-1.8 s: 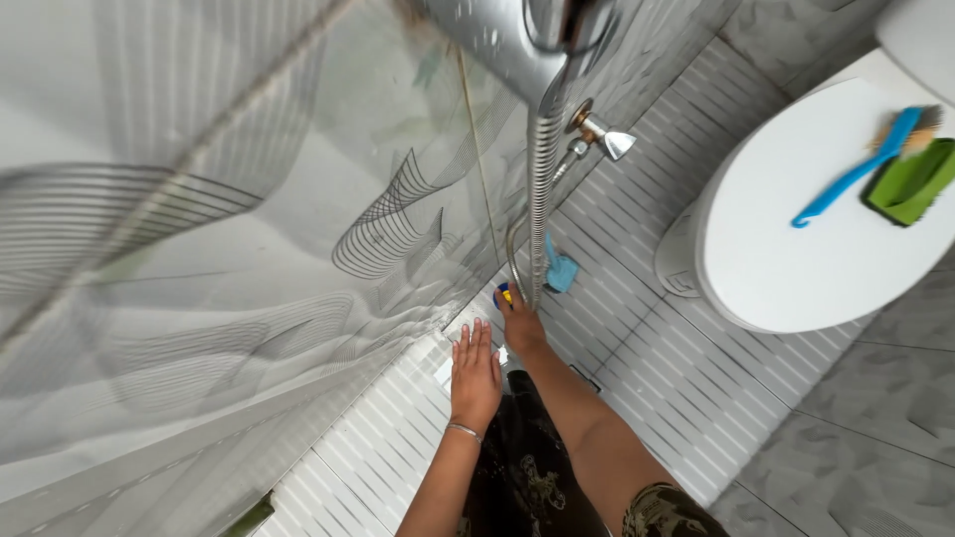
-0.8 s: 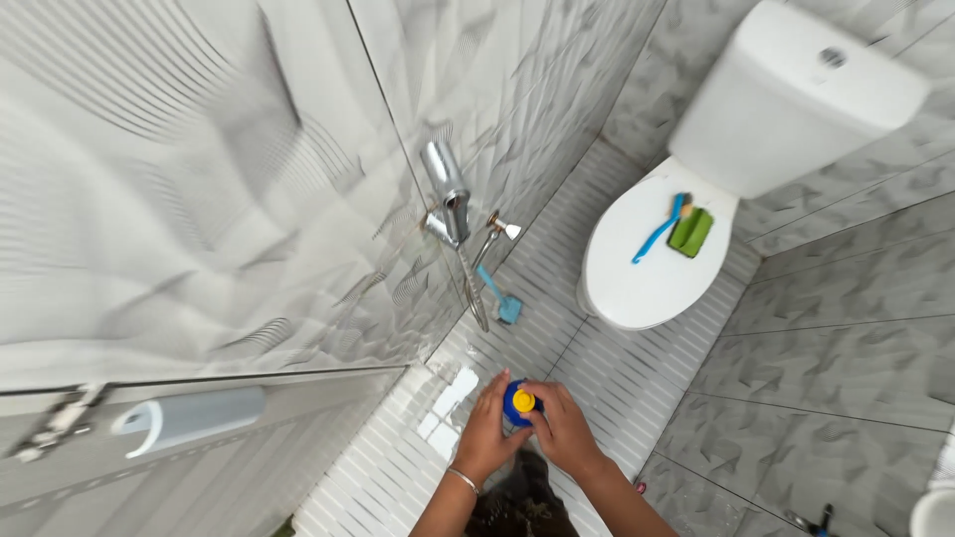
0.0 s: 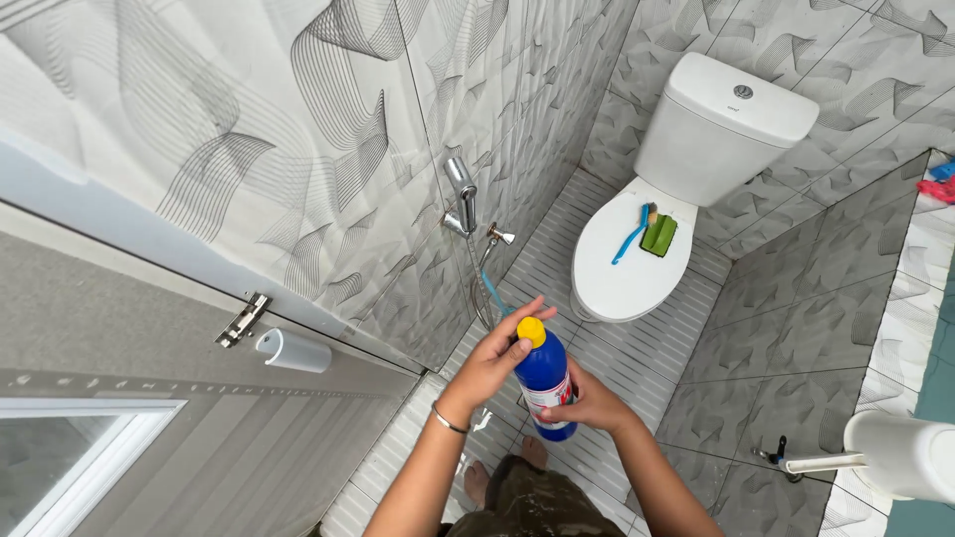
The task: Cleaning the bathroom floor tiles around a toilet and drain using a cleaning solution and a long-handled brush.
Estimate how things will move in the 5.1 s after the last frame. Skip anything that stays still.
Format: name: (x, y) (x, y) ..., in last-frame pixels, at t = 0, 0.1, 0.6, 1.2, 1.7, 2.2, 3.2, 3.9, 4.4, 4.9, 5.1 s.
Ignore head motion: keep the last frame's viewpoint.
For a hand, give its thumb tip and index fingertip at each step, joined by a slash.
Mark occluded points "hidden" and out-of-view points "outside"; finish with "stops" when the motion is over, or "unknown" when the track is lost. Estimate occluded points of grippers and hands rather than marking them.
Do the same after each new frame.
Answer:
blue cleaner bottle: (546, 382) (550, 394) (547, 380) (576, 367) (582, 348) (558, 303) (584, 196) (572, 326) (655, 382) (582, 404) (553, 392)
yellow bottle cap: (531, 331) (530, 339) (501, 339) (543, 329) (506, 317) (499, 306) (521, 241) (516, 284) (516, 331) (494, 390) (474, 425)
left hand: (531, 343)/(540, 299) (531, 347)/(547, 306) (533, 327)/(505, 310) (554, 344)/(546, 312) (519, 324)/(504, 303) (507, 321)/(497, 303) (527, 259)/(515, 246) (523, 302)/(516, 284) (520, 347)/(516, 328) (502, 401)/(493, 381) (484, 431)/(472, 412)
right hand: (544, 414)/(541, 351) (556, 424)/(536, 364) (538, 412)/(543, 346) (562, 400)/(565, 336) (571, 358)/(590, 331) (552, 292)/(551, 300) (575, 191)/(590, 204) (562, 326)/(575, 328) (643, 375)/(665, 392) (570, 408)/(597, 397) (542, 399)/(566, 376)

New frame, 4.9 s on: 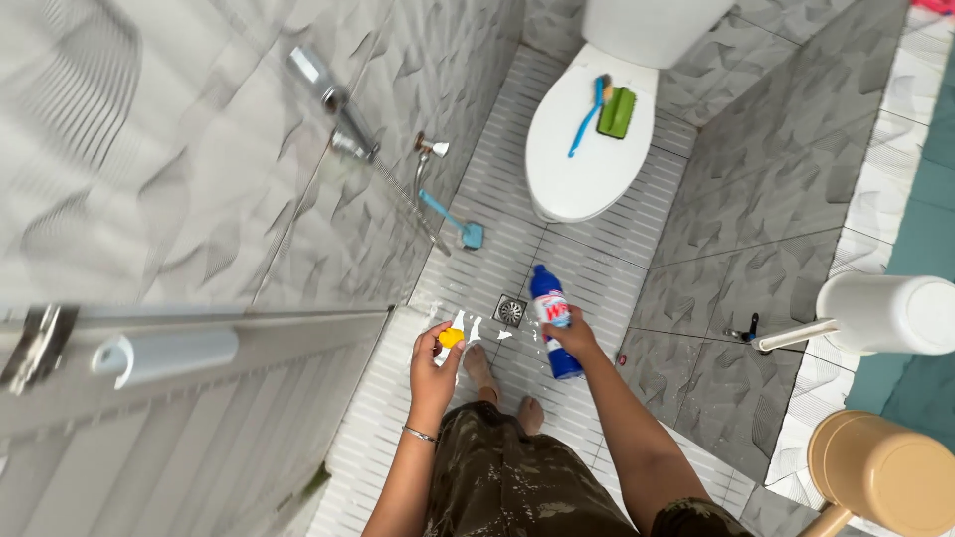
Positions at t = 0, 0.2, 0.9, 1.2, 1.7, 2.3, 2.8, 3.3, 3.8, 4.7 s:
blue cleaner bottle: (554, 321) (523, 313) (508, 253) (511, 250) (523, 295) (504, 397) (454, 530) (465, 505) (500, 497) outside
yellow bottle cap: (451, 337) (436, 375) (408, 345) (402, 323) (418, 375) outside outside outside outside outside
left hand: (463, 344)/(450, 324) (449, 379)/(433, 361) (421, 349)/(407, 332) (415, 328)/(401, 311) (431, 378)/(414, 362) outside outside outside outside outside
right hand: (542, 326)/(570, 307) (512, 322)/(534, 293) (497, 265)/(523, 234) (498, 261)/(525, 237) (516, 312)/(534, 280) (517, 417)/(505, 375) outside/(451, 504) (467, 529)/(468, 480) (500, 520)/(504, 473) outside

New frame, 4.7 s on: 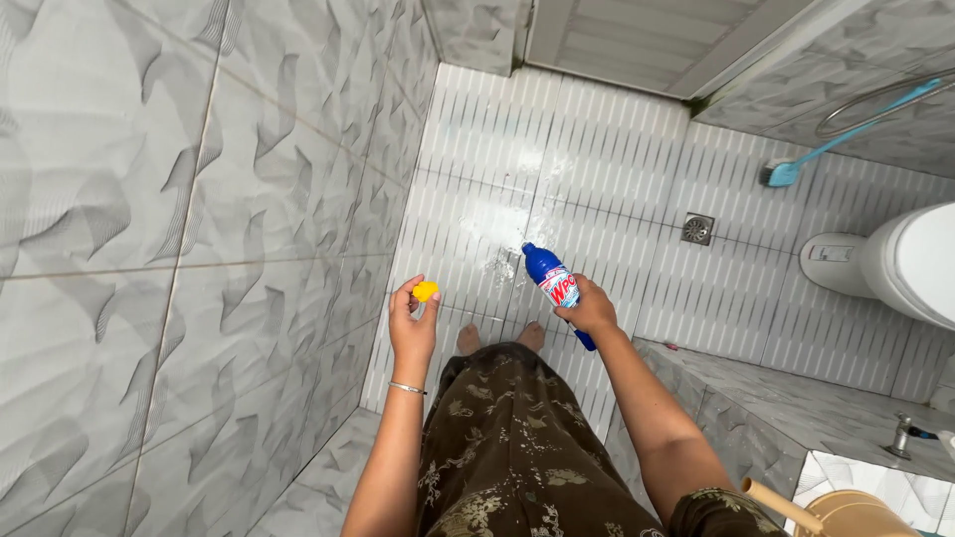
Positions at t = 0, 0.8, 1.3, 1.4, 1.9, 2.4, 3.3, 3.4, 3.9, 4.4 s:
blue cleaner bottle: (560, 291) (628, 334) (666, 354) (665, 360) (562, 425) (528, 440) (421, 455) (411, 449) (444, 459) (537, 423)
yellow bottle cap: (425, 291) (456, 286) (591, 253) (619, 244) (689, 234) (710, 334) (708, 338) (704, 337) (668, 363) (647, 403)
left hand: (438, 295)/(423, 278) (467, 294)/(456, 272) (597, 265)/(597, 242) (622, 258)/(626, 234) (681, 245)/(698, 233) (697, 340)/(717, 338) (693, 336)/(711, 349) (690, 335)/(711, 349) (655, 360)/(675, 373) (639, 401)/(644, 406)
right hand: (557, 313)/(573, 278) (610, 339)/(642, 333) (642, 355)/(682, 357) (641, 361)/(681, 368) (571, 415)/(554, 430) (541, 439)/(519, 440) (438, 459)/(411, 454) (424, 460)/(401, 449) (458, 464)/(432, 458) (551, 398)/(529, 439)

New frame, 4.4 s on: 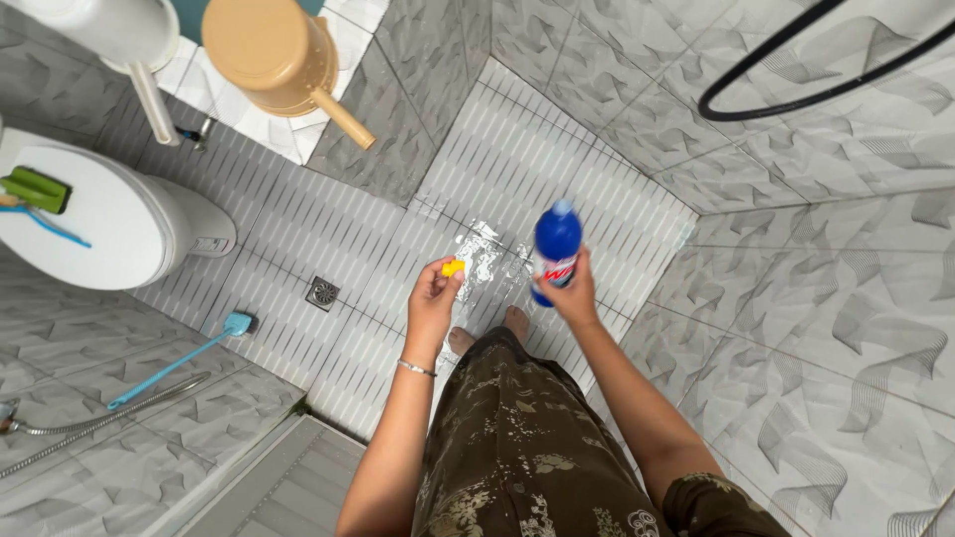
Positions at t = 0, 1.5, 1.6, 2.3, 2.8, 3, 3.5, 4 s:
blue cleaner bottle: (557, 255) (285, 398) (252, 410) (142, 402) (53, 337) (44, 338) outside outside
yellow bottle cap: (452, 267) (88, 477) (34, 503) outside outside outside outside outside
left hand: (460, 276)/(454, 260) (240, 387)/(232, 358) (205, 398)/(202, 368) (96, 392)/(96, 370) (12, 347)/(7, 320) (2, 341)/outside outside outside
right hand: (536, 277)/(569, 239) (340, 404)/(310, 347) (315, 413)/(282, 357) (221, 400)/(186, 353) (153, 340)/(113, 301) (144, 339)/(100, 304) (96, 342)/(47, 306) (47, 356)/(17, 323)

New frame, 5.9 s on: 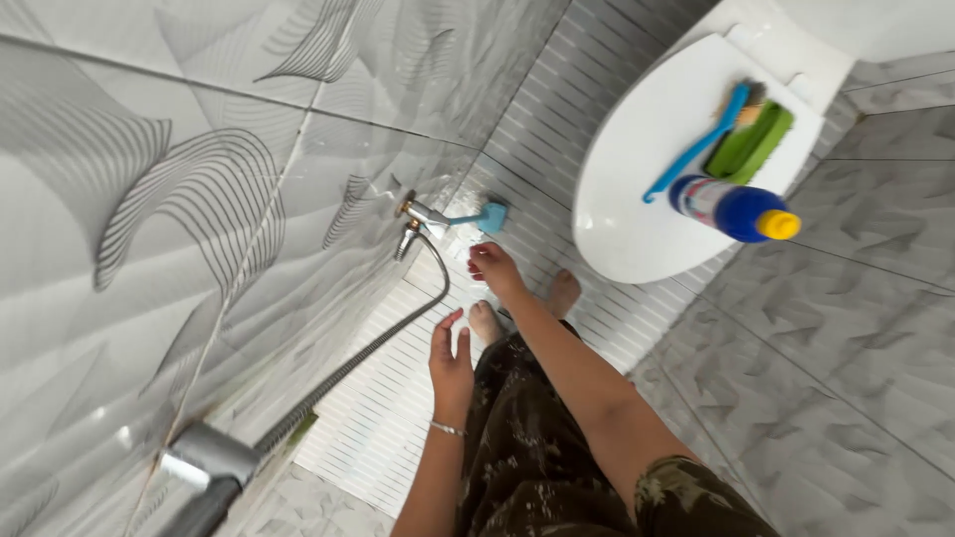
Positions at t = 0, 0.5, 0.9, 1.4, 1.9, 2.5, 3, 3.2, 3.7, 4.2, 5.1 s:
light blue long-handled brush: (472, 219) (483, 219) (522, 184) (534, 129) (508, 179) (523, 154) (586, 31) (545, 106) outside outside outside
left hand: (466, 330)/(462, 315) (447, 342)/(447, 328) (462, 315)/(462, 298) (472, 288)/(471, 273) (476, 256)/(475, 241) (493, 226)/(493, 217) (499, 217)/(499, 206) (502, 207)/(505, 196) (506, 194)/(506, 184) (524, 168)/(525, 157) (519, 146)/(520, 139)
right hand: (474, 252)/(471, 249) (450, 208)/(444, 212) (517, 248)/(531, 229) (515, 195)/(528, 177) (500, 249)/(512, 228) (513, 216)/(521, 193) (562, 101)/(578, 82) (521, 178)/(544, 154) (601, 43)/(613, 30) (584, 49)/(600, 32) (616, 15)/outside

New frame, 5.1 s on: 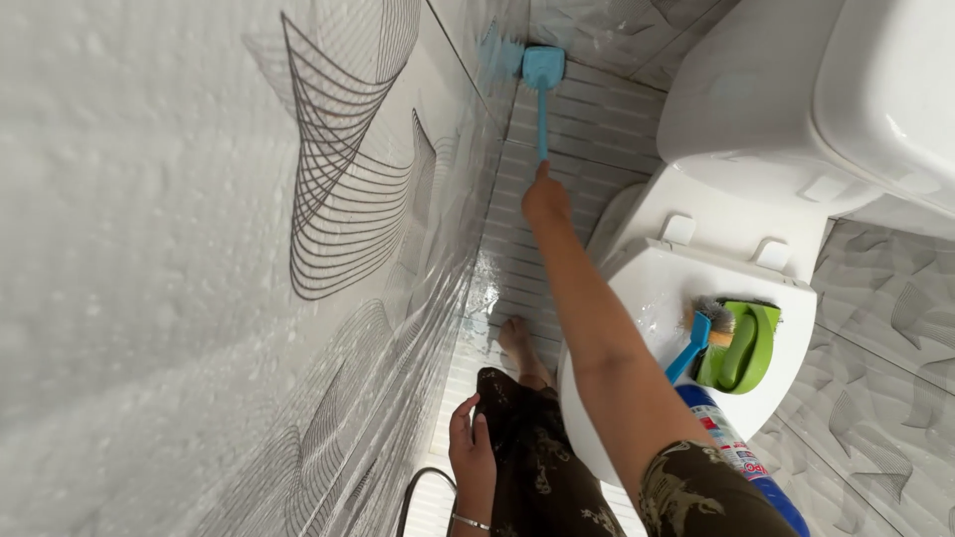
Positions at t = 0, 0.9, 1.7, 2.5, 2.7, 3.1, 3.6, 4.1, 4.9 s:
light blue long-handled brush: (543, 109) (565, 123) (565, 129) (557, 127) (540, 237) (583, 149) (529, 242) (525, 221) (518, 259)
left hand: (479, 414)/(479, 395) (475, 413)/(475, 395) (476, 353)/(471, 332) (483, 328)/(481, 307) (490, 317)/(486, 296) stops
right hand: (543, 194)/(553, 162) (551, 211)/(564, 181) (552, 214)/(565, 181) (546, 204)/(557, 185) (512, 321)/(536, 299) (553, 221)/(569, 199) (510, 322)/(526, 300) (508, 307)/(522, 283) (514, 330)/(523, 306)

